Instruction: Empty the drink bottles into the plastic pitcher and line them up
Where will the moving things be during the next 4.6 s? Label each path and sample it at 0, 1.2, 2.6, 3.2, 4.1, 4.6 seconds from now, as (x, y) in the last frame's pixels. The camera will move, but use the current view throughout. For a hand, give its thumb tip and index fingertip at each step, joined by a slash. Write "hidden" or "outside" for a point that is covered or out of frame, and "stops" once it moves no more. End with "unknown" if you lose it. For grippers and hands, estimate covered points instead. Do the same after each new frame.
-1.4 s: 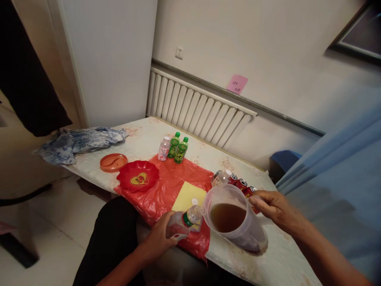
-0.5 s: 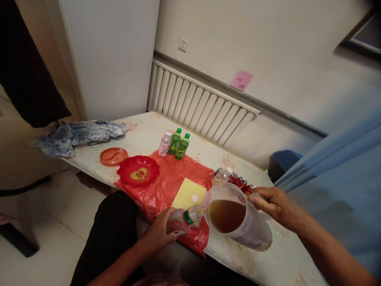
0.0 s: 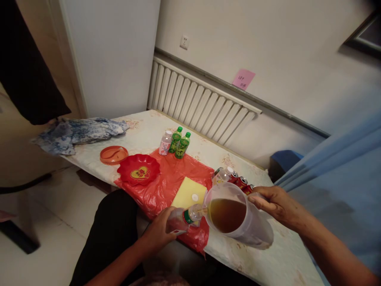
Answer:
translucent plastic pitcher: (239, 217) (238, 216) (237, 216) (221, 207) (188, 175) (177, 164)
clear bottle with white label and green neck band: (183, 219) (181, 221) (181, 222) (178, 219) (166, 217) (170, 216)
left hand: (175, 232)/(178, 210) (176, 233)/(177, 211) (172, 234)/(176, 212) (170, 233)/(174, 211) (164, 231)/(168, 209) (167, 231)/(170, 211)
right hand: (246, 197)/(254, 209) (245, 196)/(257, 210) (241, 197)/(255, 209) (240, 186)/(250, 200) unknown

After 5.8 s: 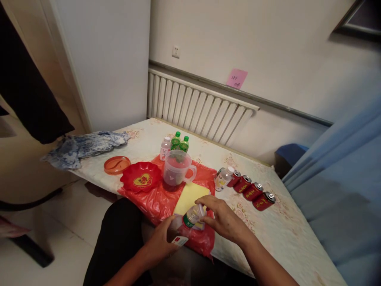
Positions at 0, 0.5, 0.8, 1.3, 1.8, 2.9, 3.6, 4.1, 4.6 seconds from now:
clear bottle with white label and green neck band: (184, 225) (186, 226) (186, 226) (187, 226) (187, 222) (247, 204) (237, 183) stops
white bottle cap: (201, 209) (201, 211) (201, 211) (201, 211) (198, 196) (262, 194) (245, 175) stops
left hand: (179, 243)/(181, 219) (180, 245)/(182, 218) (179, 245)/(182, 219) (179, 246)/(184, 219) (185, 236)/(190, 210) (181, 196)/(181, 197) (180, 198)/(179, 199) stops
right hand: (202, 219)/(194, 205) (202, 218)/(193, 209) (200, 218)/(194, 210) (199, 219)/(194, 203) (201, 219)/(202, 198) (245, 208)/(246, 202) (236, 187)/(237, 182) (246, 185)/(246, 184) (230, 172)/(224, 167)

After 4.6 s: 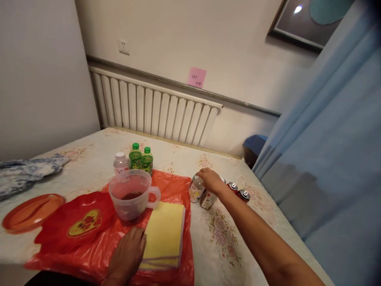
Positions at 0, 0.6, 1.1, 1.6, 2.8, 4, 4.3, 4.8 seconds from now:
clear bottle with white label and green neck band: (208, 199) (208, 199) (208, 199) (208, 199) (211, 192) stops
right hand: (202, 182)/(196, 177) (197, 180)/(197, 176) (198, 178)/(197, 169) unknown

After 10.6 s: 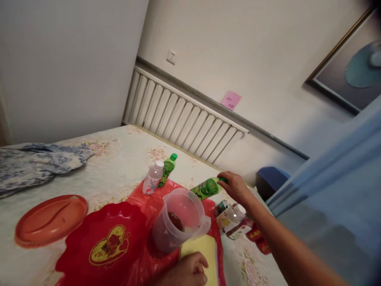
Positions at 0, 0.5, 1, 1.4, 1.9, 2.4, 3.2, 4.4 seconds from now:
translucent plastic pitcher: (178, 221) (178, 221) (178, 221) (178, 221) (178, 221) (178, 221) (181, 222) (253, 214)
green tea bottle: (205, 189) (232, 264) outside outside outside outside outside (199, 283)
green bottle cap: (223, 180) (230, 207) (239, 247) (239, 250) (214, 244) (207, 250) (205, 255) hidden
left hand: (211, 278)/(211, 271) outside/(216, 252) outside/(223, 277) outside outside outside outside outside/(205, 273)

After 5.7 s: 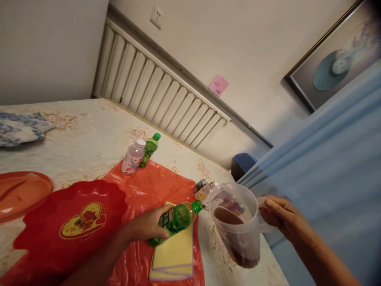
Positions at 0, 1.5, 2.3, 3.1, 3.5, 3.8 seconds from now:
right hand: (263, 198)/(270, 216) (259, 193)/(268, 209) (257, 190)/(270, 205) stops

